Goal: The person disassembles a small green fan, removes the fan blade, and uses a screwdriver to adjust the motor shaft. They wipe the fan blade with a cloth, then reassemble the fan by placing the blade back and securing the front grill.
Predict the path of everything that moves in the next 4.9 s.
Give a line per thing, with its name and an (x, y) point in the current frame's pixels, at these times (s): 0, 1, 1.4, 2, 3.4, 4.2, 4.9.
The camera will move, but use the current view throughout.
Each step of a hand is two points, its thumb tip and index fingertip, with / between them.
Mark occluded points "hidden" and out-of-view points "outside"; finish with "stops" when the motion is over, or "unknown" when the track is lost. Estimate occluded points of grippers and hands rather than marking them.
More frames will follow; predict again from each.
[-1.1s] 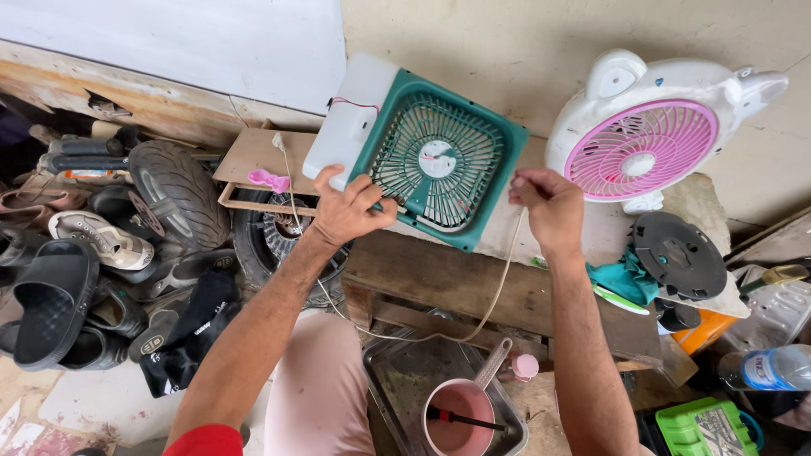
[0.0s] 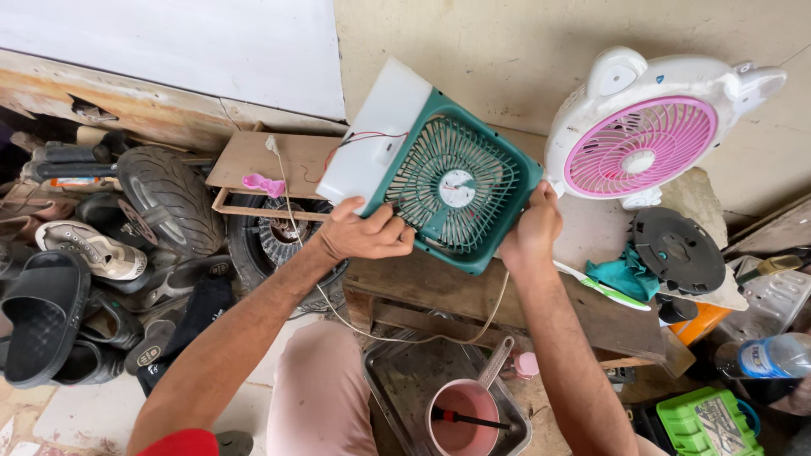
left hand: (400, 227)/(396, 239) (414, 233)/(420, 235) stops
right hand: (542, 183)/(533, 175) (549, 171)/(539, 178) (524, 148)/(535, 144) (494, 135)/(494, 126) (486, 137)/(491, 130) stops

